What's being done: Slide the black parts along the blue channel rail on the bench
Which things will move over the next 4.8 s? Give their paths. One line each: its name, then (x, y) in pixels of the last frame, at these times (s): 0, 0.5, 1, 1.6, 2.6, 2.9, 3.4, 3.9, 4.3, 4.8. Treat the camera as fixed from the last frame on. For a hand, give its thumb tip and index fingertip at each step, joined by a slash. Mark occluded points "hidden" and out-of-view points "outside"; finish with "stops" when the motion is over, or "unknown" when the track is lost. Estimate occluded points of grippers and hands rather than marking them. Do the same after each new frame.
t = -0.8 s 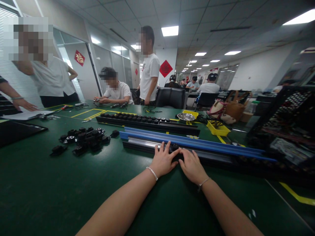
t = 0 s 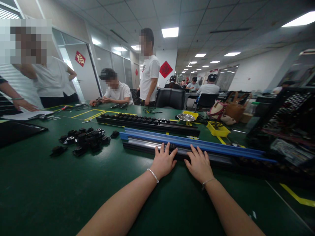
small black plastic part: (172, 148) (170, 148) (169, 148) (167, 146) stops

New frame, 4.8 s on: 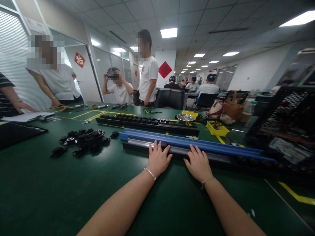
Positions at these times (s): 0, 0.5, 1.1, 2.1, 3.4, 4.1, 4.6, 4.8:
small black plastic part: (164, 146) (162, 145) (160, 144) (158, 144) (153, 143) (150, 142) (147, 142) (147, 142)
left hand: (172, 155)/(169, 145) (170, 154)/(167, 144) (168, 152)/(165, 144) (165, 150)/(162, 143) (158, 147)/(158, 143) (156, 146)/(156, 143) (152, 144)/(152, 144) (151, 144)/(152, 143)

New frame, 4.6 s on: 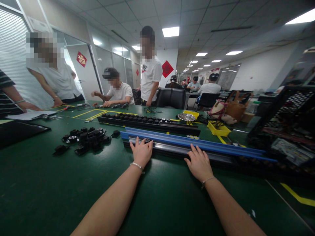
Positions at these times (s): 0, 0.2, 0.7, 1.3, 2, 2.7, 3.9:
small black plastic part: (148, 141) (148, 141) (146, 140) (143, 140) (139, 139) (136, 139) (132, 138)

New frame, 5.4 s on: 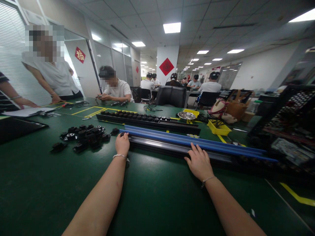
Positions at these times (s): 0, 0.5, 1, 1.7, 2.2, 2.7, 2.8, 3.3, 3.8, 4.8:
small black plastic part: (122, 134) hidden hidden (107, 138) (102, 140) (105, 142) stops
small black plastic part: hidden hidden hidden (235, 156) (240, 158) (242, 159) (242, 159) (241, 158) (237, 158) (229, 156)
right hand: (186, 157)/(188, 156) (187, 157)/(188, 156) (187, 158)/(188, 156) (231, 157)/(237, 152) (238, 158)/(239, 153) (239, 158)/(241, 154) (239, 157)/(240, 155) (237, 158)/(239, 156) (235, 158)/(237, 157) (226, 155)/(228, 153)

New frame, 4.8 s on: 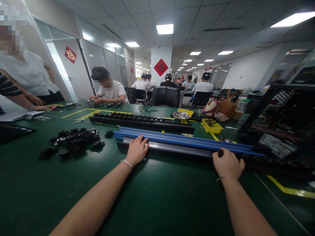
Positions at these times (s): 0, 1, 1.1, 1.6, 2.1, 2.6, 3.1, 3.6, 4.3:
small black plastic part: (220, 153) (214, 153) (213, 153) (209, 152) (205, 151) (201, 151) (201, 151) (198, 151) (196, 150)
right hand: (217, 152)/(220, 150) (211, 151)/(213, 149) (210, 151)/(212, 148) (205, 150)/(207, 148) (201, 150)/(204, 147) (197, 150)/(200, 147) (196, 149)/(200, 147) (194, 149)/(197, 147) (191, 149)/(194, 146)

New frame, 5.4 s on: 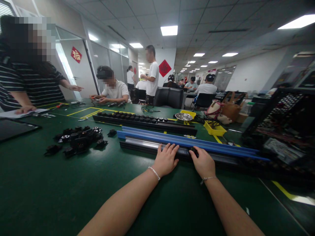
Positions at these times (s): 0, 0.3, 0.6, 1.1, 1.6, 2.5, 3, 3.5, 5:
small black plastic part: (194, 151) (191, 151) (190, 151) (184, 150) (181, 149) (177, 148) (177, 148) (174, 148) (170, 147)
right hand: (191, 151)/(193, 147) (189, 151)/(190, 147) (189, 151)/(189, 147) (189, 151)/(186, 147) (188, 152)/(183, 146) (185, 155)/(178, 145) (184, 157)/(180, 146) (183, 159)/(183, 155) (183, 159)/(185, 156)

